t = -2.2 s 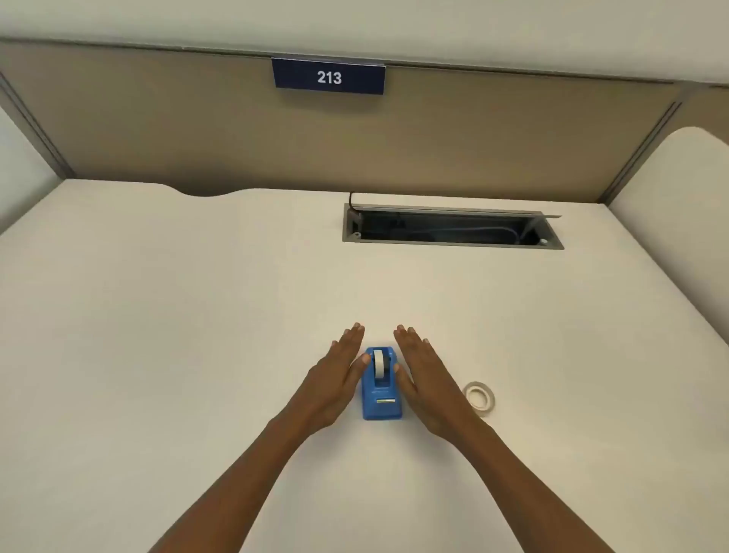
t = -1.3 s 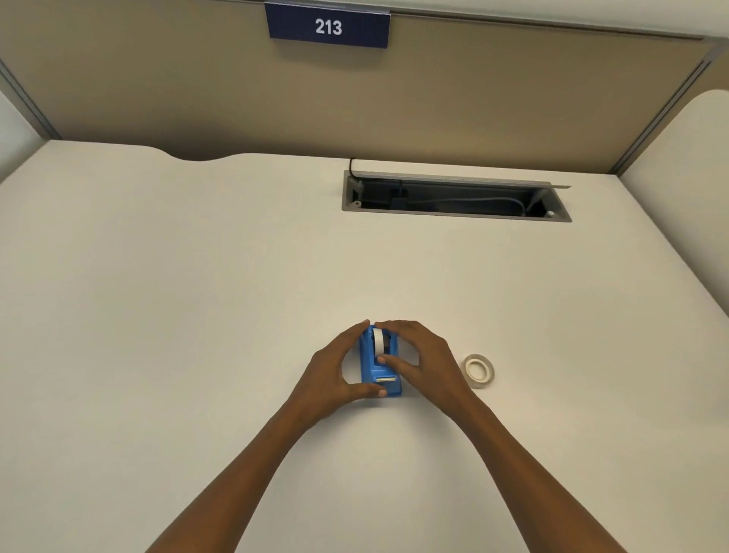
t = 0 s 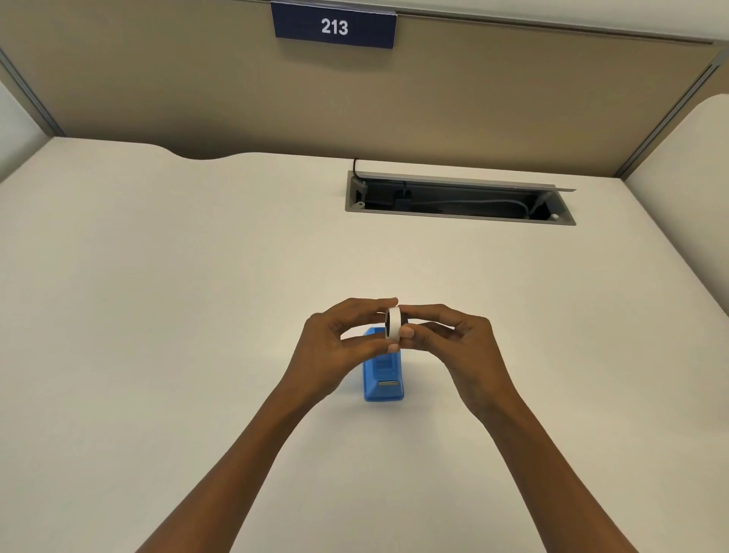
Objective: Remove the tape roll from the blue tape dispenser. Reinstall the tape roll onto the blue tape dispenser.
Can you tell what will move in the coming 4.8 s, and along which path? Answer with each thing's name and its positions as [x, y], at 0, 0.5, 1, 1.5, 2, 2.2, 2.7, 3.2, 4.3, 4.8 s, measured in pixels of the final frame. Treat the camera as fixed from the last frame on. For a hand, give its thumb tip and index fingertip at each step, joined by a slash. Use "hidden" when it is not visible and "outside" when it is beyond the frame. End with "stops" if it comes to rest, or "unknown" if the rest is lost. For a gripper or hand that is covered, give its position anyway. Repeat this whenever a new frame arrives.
white tape roll: [393, 324] [395, 315] [363, 299] stops
clear tape roll: [482, 371] [482, 371] [482, 371] [482, 371] [482, 371] [482, 371] [482, 371] [424, 340] [388, 333] [385, 340]
black plastic spool hub: [390, 324] [405, 314] [412, 309] [408, 313] [404, 318] [399, 327] [391, 344] [391, 341] [381, 334] [379, 341]
left hand: [397, 344]/[397, 302] [397, 328]/[397, 296] [374, 303]/[368, 277] [372, 308]/[363, 273] [371, 314]/[382, 287] [390, 343]/[395, 315] [386, 352]/[384, 333] [388, 348]/[388, 330] [378, 344]/[374, 313] [373, 349]/[369, 323]
right hand: [403, 331]/[400, 308] [405, 321]/[401, 301] [416, 316]/[416, 298] [410, 323]/[413, 301] [408, 326]/[411, 304] [404, 333]/[405, 314] [452, 378]/[458, 348] [419, 360]/[420, 318] [384, 348]/[387, 314] [383, 351]/[384, 322]

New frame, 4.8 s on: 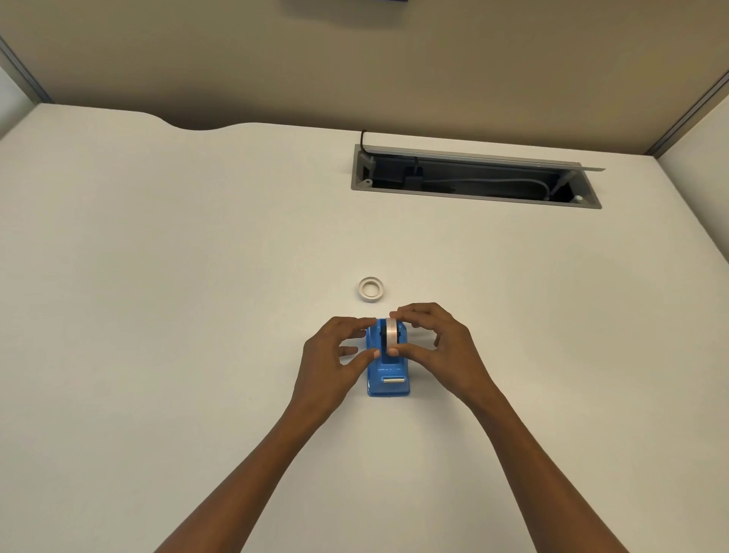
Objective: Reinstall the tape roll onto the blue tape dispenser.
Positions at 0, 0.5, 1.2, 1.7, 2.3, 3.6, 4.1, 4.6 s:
left hand: [379, 345]/[375, 317] [395, 355]/[390, 314] [394, 345]/[388, 311] [395, 350]/[387, 313] [395, 348]/[383, 313] [394, 350]/[389, 316] stops
right hand: [389, 346]/[390, 314] [389, 342]/[391, 306] [404, 338]/[390, 326] [393, 340]/[387, 316] [390, 319]/[390, 317] [392, 322]/[390, 318] [409, 335]/[393, 327] [392, 340]/[389, 317]

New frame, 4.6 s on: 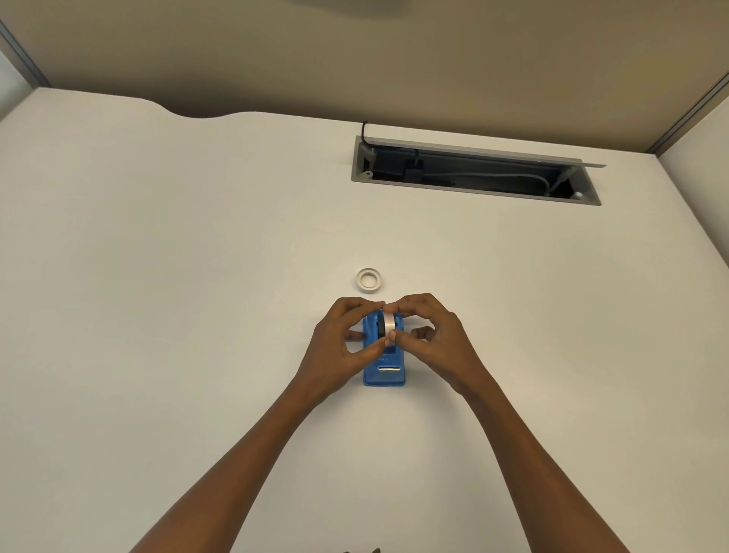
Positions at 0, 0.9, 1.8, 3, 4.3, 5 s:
left hand: [389, 337]/[386, 300] [388, 336]/[387, 305] [391, 337]/[387, 305] [391, 336]/[386, 306] [391, 335]/[385, 302] [393, 384]/[383, 302]
right hand: [388, 330]/[387, 307] [387, 326]/[387, 307] [387, 322]/[388, 303] [385, 313]/[387, 308] [385, 314]/[383, 309] [393, 328]/[390, 328]

